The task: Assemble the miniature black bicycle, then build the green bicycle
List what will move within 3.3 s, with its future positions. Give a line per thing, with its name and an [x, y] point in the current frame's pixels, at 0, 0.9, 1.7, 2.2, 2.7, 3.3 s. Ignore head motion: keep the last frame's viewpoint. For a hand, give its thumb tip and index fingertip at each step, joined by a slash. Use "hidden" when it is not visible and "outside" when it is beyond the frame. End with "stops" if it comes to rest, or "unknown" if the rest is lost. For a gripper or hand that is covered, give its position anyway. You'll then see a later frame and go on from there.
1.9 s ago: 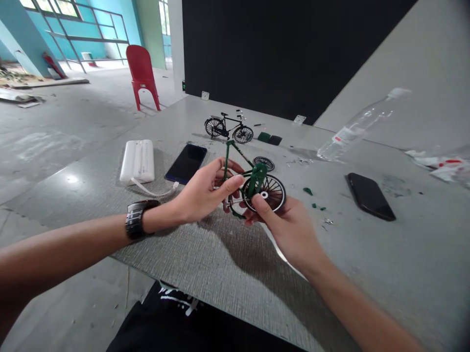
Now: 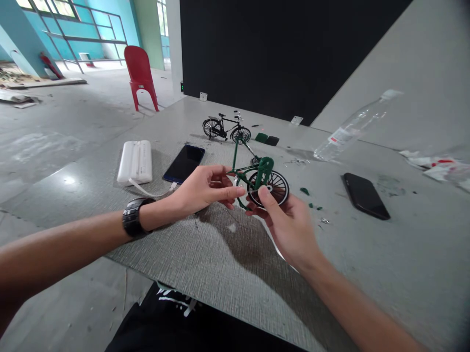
green miniature bicycle frame with wheel: [258, 180] [256, 180] [236, 209] [234, 205] [235, 207] [235, 199]
left hand: [252, 193]/[238, 186] [247, 196]/[234, 186] [244, 219]/[248, 199] [244, 214]/[246, 195] [241, 217]/[250, 197] [248, 209]/[247, 191]
right hand: [259, 188]/[252, 194] [250, 191]/[249, 199] [249, 212]/[260, 196] [257, 208]/[268, 201] [270, 204]/[270, 208] [254, 208]/[264, 187]

